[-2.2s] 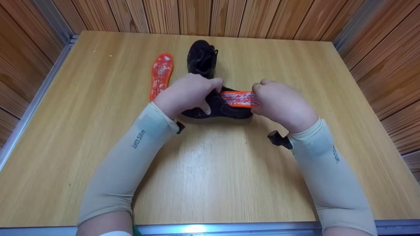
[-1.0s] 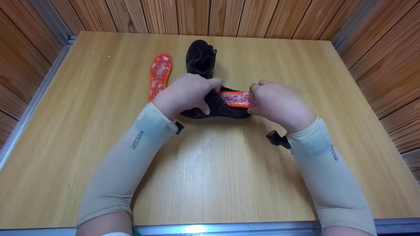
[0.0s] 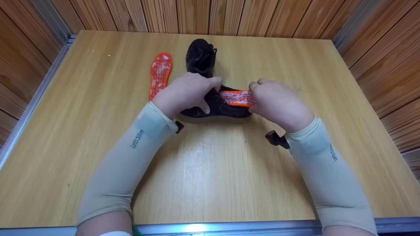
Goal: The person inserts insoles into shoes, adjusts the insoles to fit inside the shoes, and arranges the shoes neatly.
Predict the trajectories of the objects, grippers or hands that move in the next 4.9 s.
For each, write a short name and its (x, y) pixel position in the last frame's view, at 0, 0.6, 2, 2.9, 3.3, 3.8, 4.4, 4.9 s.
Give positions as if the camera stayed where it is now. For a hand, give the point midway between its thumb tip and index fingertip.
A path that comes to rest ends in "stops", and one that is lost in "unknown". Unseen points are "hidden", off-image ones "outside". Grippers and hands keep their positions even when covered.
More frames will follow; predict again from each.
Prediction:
right hand: (255, 103) (254, 103) (248, 102) (249, 103) (251, 102) (250, 101) (246, 100) (248, 103)

